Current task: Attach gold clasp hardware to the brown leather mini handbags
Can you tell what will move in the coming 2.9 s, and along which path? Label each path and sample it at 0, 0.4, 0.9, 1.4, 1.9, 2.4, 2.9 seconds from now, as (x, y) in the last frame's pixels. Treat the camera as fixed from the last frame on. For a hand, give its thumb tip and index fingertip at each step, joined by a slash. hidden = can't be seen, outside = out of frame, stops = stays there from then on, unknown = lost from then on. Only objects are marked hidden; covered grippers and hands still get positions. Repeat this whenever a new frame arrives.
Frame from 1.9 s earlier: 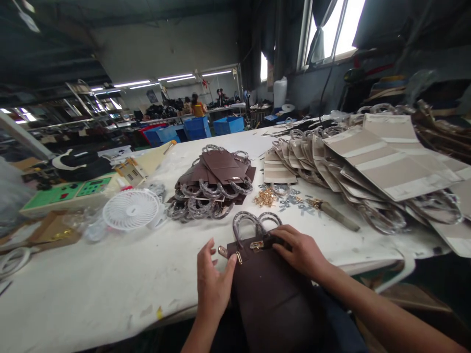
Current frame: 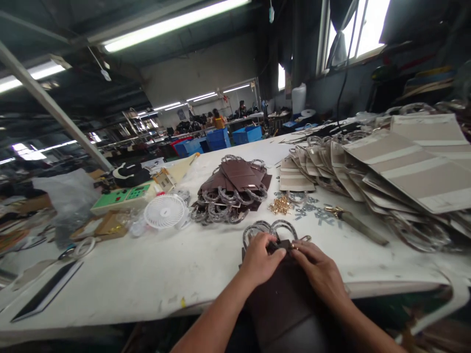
brown leather mini handbag with beige lining: (286, 297) (287, 311) (290, 313) (293, 315) (290, 319) (289, 320) (286, 321)
left hand: (281, 251)/(278, 244) (281, 260)/(273, 246) (283, 261)/(277, 240) (283, 260)/(277, 225) (284, 264)/(285, 231) (281, 261)/(274, 228) (278, 262)/(275, 227)
right hand: (293, 253)/(289, 250) (296, 257)/(292, 254) (298, 260)/(295, 258) (299, 268)/(291, 260) (297, 269)/(292, 263) (296, 268)/(290, 262) (291, 265)/(288, 249)

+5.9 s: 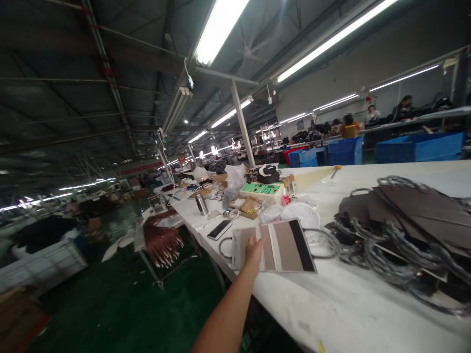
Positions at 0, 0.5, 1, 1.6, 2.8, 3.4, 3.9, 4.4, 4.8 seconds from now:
brown leather mini handbag with beige lining: (272, 247) (275, 253) (285, 254) (291, 256) stops
left hand: (264, 240)/(259, 237) (286, 273)/(280, 260) (309, 281)/(304, 266) outside unknown

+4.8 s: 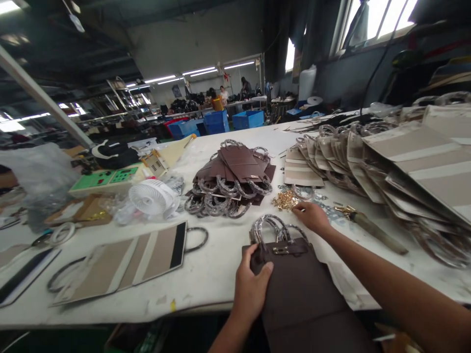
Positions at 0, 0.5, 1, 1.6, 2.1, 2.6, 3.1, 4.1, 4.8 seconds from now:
brown leather mini handbag with wrapped handles: (298, 296) (309, 344) (309, 344) (309, 344) (309, 344) (309, 344) (309, 344) (311, 334) outside
small gold clasp fitting: (294, 208) (282, 273) (282, 306) (289, 322) (292, 344) outside (299, 350) (282, 258) (347, 293)
left hand: (269, 262)/(260, 246) (275, 284)/(265, 261) (279, 315)/(283, 291) (290, 333)/(285, 311) outside/(294, 332) outside/(298, 351) outside/(299, 344) (266, 285)/(248, 259) (297, 299)/(299, 283)
right hand: (295, 209)/(295, 212) (287, 279)/(287, 276) (288, 318)/(285, 313) (297, 328)/(295, 319) unknown

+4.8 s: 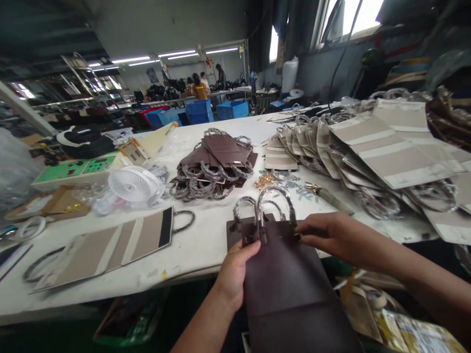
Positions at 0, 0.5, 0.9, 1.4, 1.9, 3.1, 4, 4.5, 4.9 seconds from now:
brown leather mini handbag with wrapped handles: (288, 286) (295, 293) (297, 292) (298, 294) (300, 291) (294, 296) (272, 256) (265, 246) (271, 260)
small silver backing plate: hidden hidden hidden hidden hidden hidden hidden (302, 189) (292, 187)
left hand: (262, 244)/(266, 236) (263, 249)/(267, 237) (266, 251)/(270, 240) (270, 254)/(272, 239) (271, 250)/(273, 237) (268, 253)/(271, 239) (246, 228)/(237, 217) (239, 229)/(236, 227) (238, 222)/(234, 234)
right hand: (301, 241)/(294, 240) (298, 240)/(290, 236) (299, 242)/(290, 238) (295, 246)/(286, 238) (295, 242)/(286, 234) (294, 247)/(280, 244) (277, 214)/(273, 209) (303, 186)/(304, 187) (294, 184)/(292, 189)

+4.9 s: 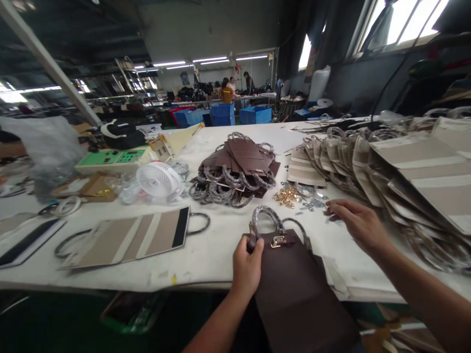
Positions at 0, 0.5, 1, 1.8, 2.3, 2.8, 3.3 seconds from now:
brown leather mini handbag with wrapped handles: (298, 294) (301, 323) (305, 345) (297, 344) (296, 331) (286, 312) (288, 296)
small silver backing plate: (325, 208) (272, 256) (273, 280) (276, 277) hidden hidden hidden
left hand: (260, 239)/(254, 251) (256, 253)/(258, 251) (252, 264)/(257, 257) (260, 273)/(262, 260) (265, 275)/(274, 262) (258, 257)/(265, 249) (259, 245)/(262, 237)
right hand: (329, 206)/(324, 210) (278, 259)/(271, 258) (281, 287)/(272, 282) (279, 285)/(277, 271) (283, 282)/(276, 269) (271, 265)/(268, 265) (270, 248)/(268, 240)

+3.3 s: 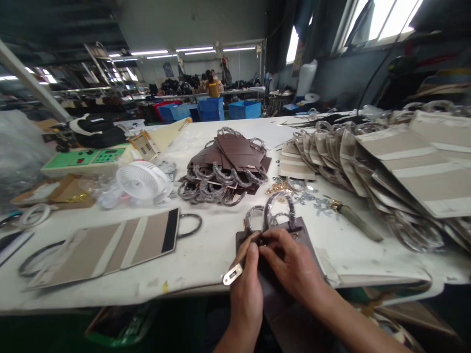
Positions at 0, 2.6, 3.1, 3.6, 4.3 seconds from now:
brown leather mini handbag with wrapped handles: (283, 294) hidden hidden (273, 315) (289, 327)

